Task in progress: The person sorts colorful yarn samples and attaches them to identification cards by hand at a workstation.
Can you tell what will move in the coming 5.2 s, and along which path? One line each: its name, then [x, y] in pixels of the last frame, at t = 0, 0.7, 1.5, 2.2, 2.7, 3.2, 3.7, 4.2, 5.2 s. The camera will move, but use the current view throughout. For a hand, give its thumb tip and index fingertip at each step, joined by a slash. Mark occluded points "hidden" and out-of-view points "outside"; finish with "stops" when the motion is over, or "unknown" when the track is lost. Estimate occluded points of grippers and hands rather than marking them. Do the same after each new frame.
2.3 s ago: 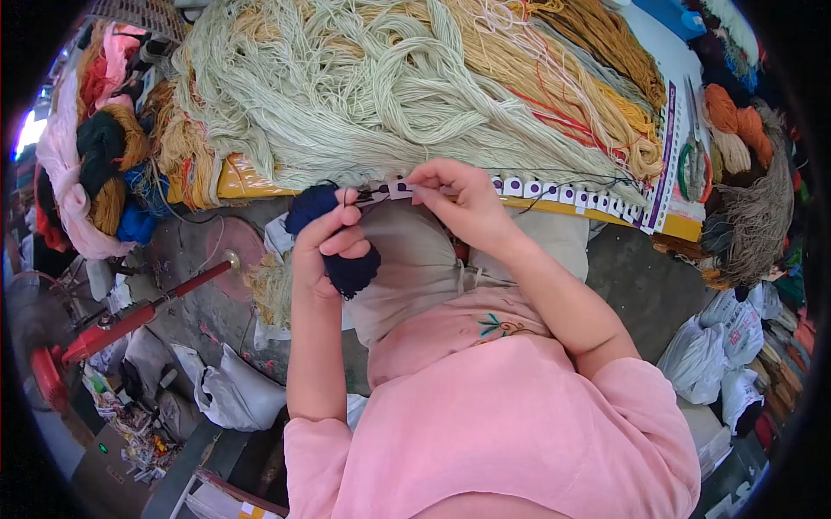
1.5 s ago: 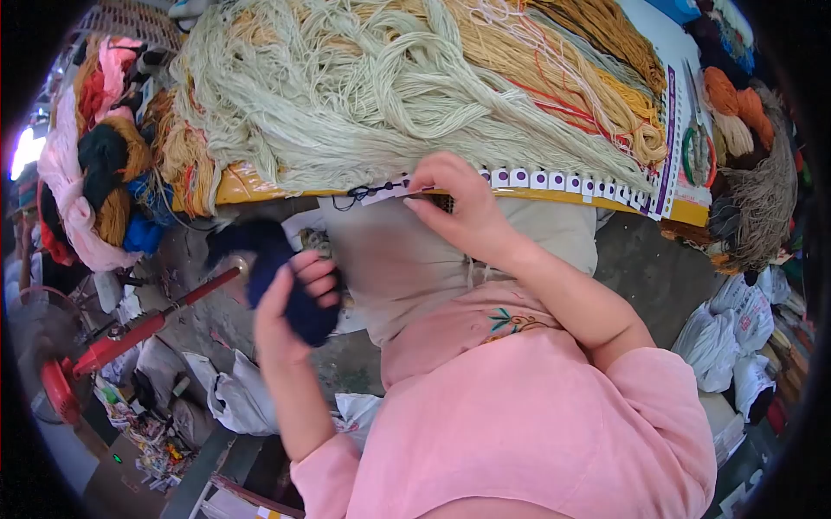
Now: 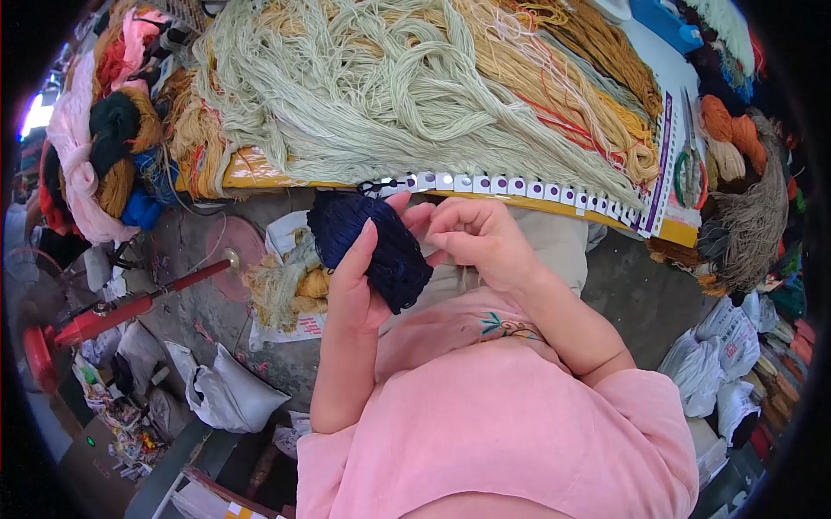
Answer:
navy blue yarn skein: [364, 244] [361, 246] [364, 240] [262, 281] [372, 199] [371, 200] [352, 217] [230, 226] [400, 243]
white hole-punched sample card strip: [512, 187] [512, 187] [512, 187] [512, 187] [536, 192] stops
left hand: [367, 222]/[403, 196] [383, 234]/[406, 201] [422, 238]/[411, 208] [190, 304]/[196, 280] [428, 187]/[431, 194] [420, 192]/[426, 190] [368, 195]/[381, 179] [136, 216]/[140, 212] [404, 225]/[451, 210]
right hand: [434, 239]/[430, 235] [448, 247]/[443, 243] [432, 248]/[425, 239] [763, 185]/[765, 189] [457, 179]/[453, 175] [444, 180]/[444, 178] [453, 191]/[449, 181] [451, 196]/[451, 174] [452, 242]/[447, 244]

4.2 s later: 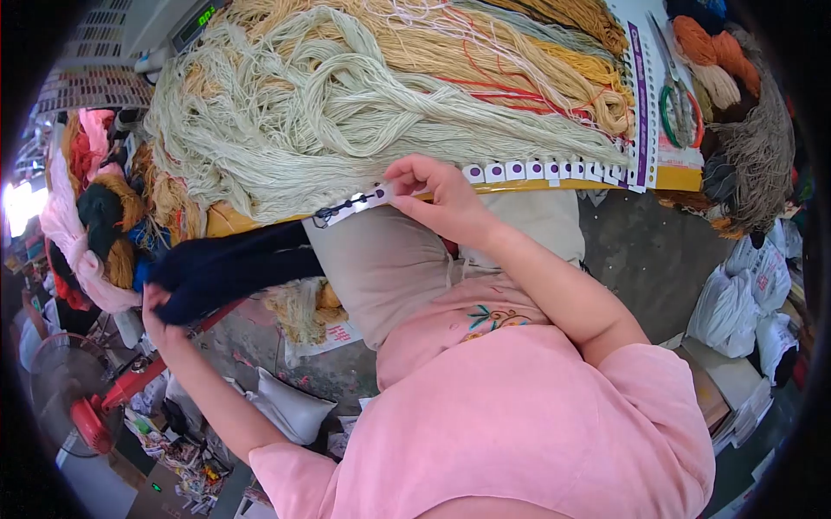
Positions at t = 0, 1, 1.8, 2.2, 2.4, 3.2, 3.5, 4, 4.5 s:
navy blue yarn skein: [227, 270] [344, 271] [307, 269] [342, 216] [341, 218] [310, 227] [237, 279] [318, 230] [318, 230]
white hole-punched sample card strip: [486, 173] [478, 178] [478, 178] [497, 172] [494, 173] [502, 173] [489, 173] stops
left hand: [143, 285]/[145, 281] [343, 254]/[389, 224] [319, 250]/[323, 242] [389, 202]/[393, 201] [387, 196]/[394, 196] [296, 197]/[306, 204] [178, 299]/[186, 281] [358, 209]/[354, 210] [344, 212]/[338, 220]
right hand: [398, 204]/[392, 181] [398, 257]/[394, 259] [579, 114]/[562, 88] [412, 184]/[411, 183] [407, 183]/[408, 182] [421, 192]/[412, 173] [414, 205]/[405, 180] [442, 206]/[436, 191] [431, 206]/[425, 199]

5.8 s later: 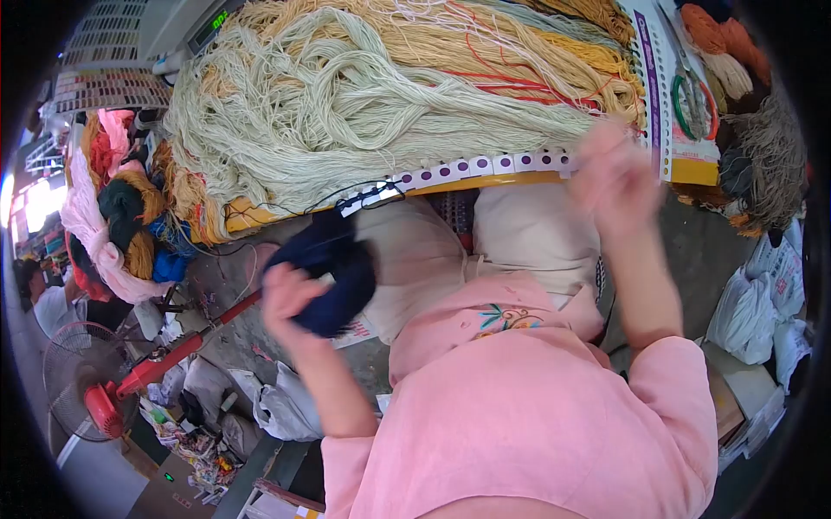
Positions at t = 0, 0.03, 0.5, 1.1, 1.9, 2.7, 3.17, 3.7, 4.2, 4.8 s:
navy blue yarn skein: [327, 270] [313, 273] [355, 210] [362, 207] [360, 215] [359, 212] [358, 214] [352, 224] [343, 218] [308, 278]
white hole-punched sample card strip: [493, 163] [493, 163] [517, 161] [520, 163] [519, 164] [525, 163] [519, 164] [522, 162] [526, 161] [504, 164]
left hand: [278, 282]/[277, 286] [249, 292]/[248, 298] [403, 191]/[408, 191] [419, 185]/[427, 188] [404, 194]/[408, 185] [414, 185]/[418, 180] [413, 185]/[419, 182] [379, 195]/[384, 187] [355, 184]/[365, 192] [326, 287]/[352, 268]
right hand: [629, 167]/[625, 166] [683, 133]/[680, 132] [443, 173]/[436, 168] [438, 172]/[436, 170] [442, 180]/[443, 180] [445, 176]/[445, 176] [443, 182]/[435, 181] [456, 188]/[452, 184] [422, 166]/[428, 160] [432, 197]/[431, 190]

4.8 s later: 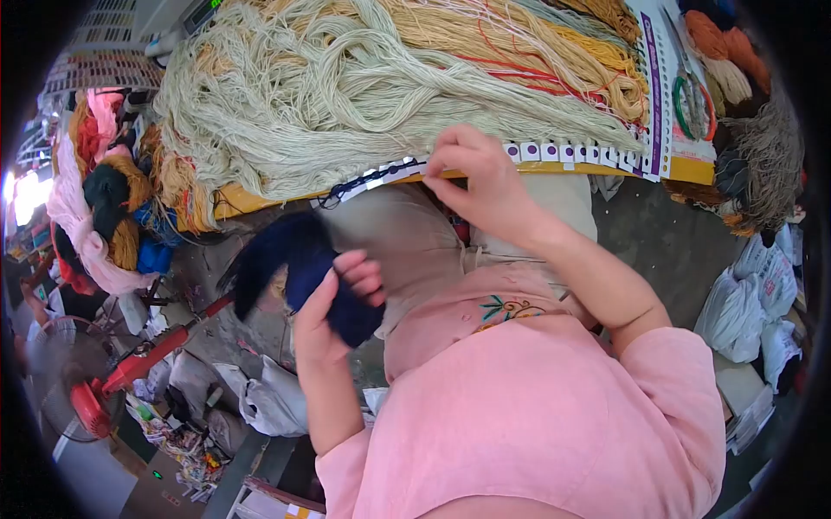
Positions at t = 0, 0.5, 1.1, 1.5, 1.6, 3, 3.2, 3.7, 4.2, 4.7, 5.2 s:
navy blue yarn skein: [305, 266] [366, 252] [358, 245] [294, 284] [348, 235] [373, 199] [376, 205] [253, 239] [359, 244] [343, 261] [342, 268]
white hole-punched sample card strip: [512, 153] [500, 153] [500, 153] [500, 153] [500, 153] [540, 155] [533, 154] [529, 154] [498, 150] stops
left hand: [325, 276]/[352, 256] [375, 233]/[419, 207] [366, 244]/[375, 232] [221, 289]/[232, 268] [368, 212]/[376, 204] [419, 169]/[427, 170] [386, 172]/[393, 156] [170, 211]/[173, 209] [392, 221]/[427, 200] [382, 239]/[422, 210] [405, 257]/[420, 235]
right hand: [438, 183]/[438, 175] [444, 239]/[434, 244] [501, 201]/[486, 201] unknown

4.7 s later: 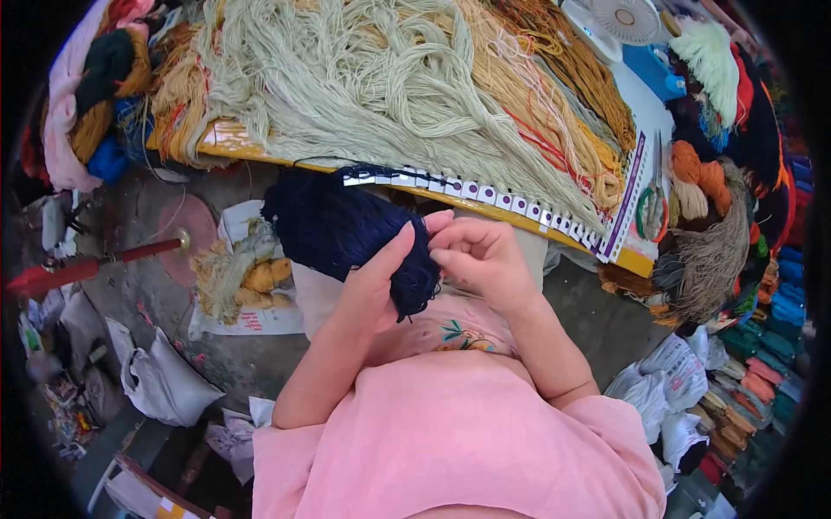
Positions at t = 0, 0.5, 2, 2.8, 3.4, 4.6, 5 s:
navy blue yarn skein: [348, 234] [341, 241] [265, 245] [400, 189] [395, 192] [291, 226] [412, 225]
white hole-punched sample card strip: [488, 195] [488, 195] [488, 195] [543, 219] [546, 217] [512, 195] [530, 199]
left hand: [402, 224]/[441, 215] [416, 249]/[433, 235] [175, 235]/[180, 243] [472, 194]/[471, 204] [470, 194]/[475, 206] [272, 230]/[297, 220] [447, 212]/[469, 211]
right hand: [442, 252]/[436, 251] [445, 261]/[439, 260] [707, 232]/[708, 232] [496, 198]/[491, 195] [494, 195]/[491, 194] [495, 199]/[498, 186] [474, 250]/[468, 248]

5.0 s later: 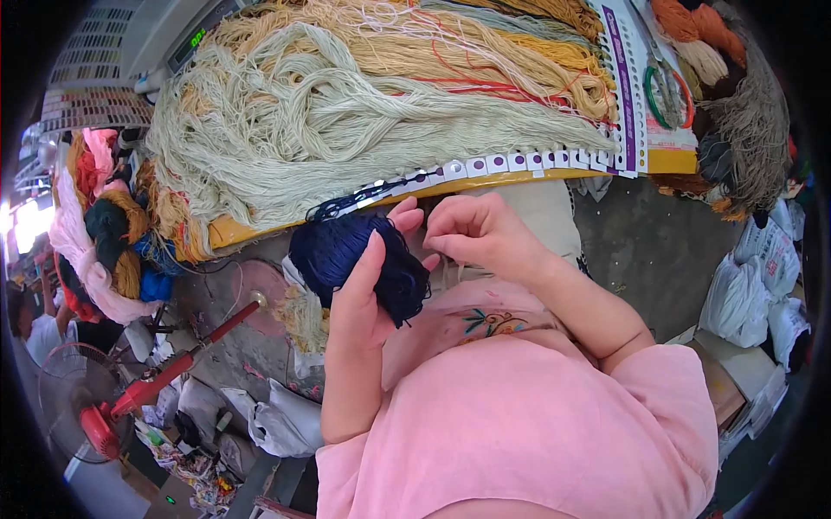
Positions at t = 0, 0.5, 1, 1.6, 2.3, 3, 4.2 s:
navy blue yarn skein: [353, 259] [357, 253] [350, 252] [323, 280] [364, 214] [374, 211] [236, 286]
left hand: [376, 234]/[413, 212] [391, 235]/[419, 217] [392, 245]/[402, 248] [291, 281]/[324, 253] [440, 180]/[445, 180] [397, 180]/[406, 171] [162, 293]/[166, 279]
right hand: [435, 249]/[429, 248] [437, 243]/[435, 243] [469, 220]/[463, 226] [658, 109]/[644, 92] [473, 166]/[470, 163] [486, 169]/[478, 155] [464, 170]/[455, 147]

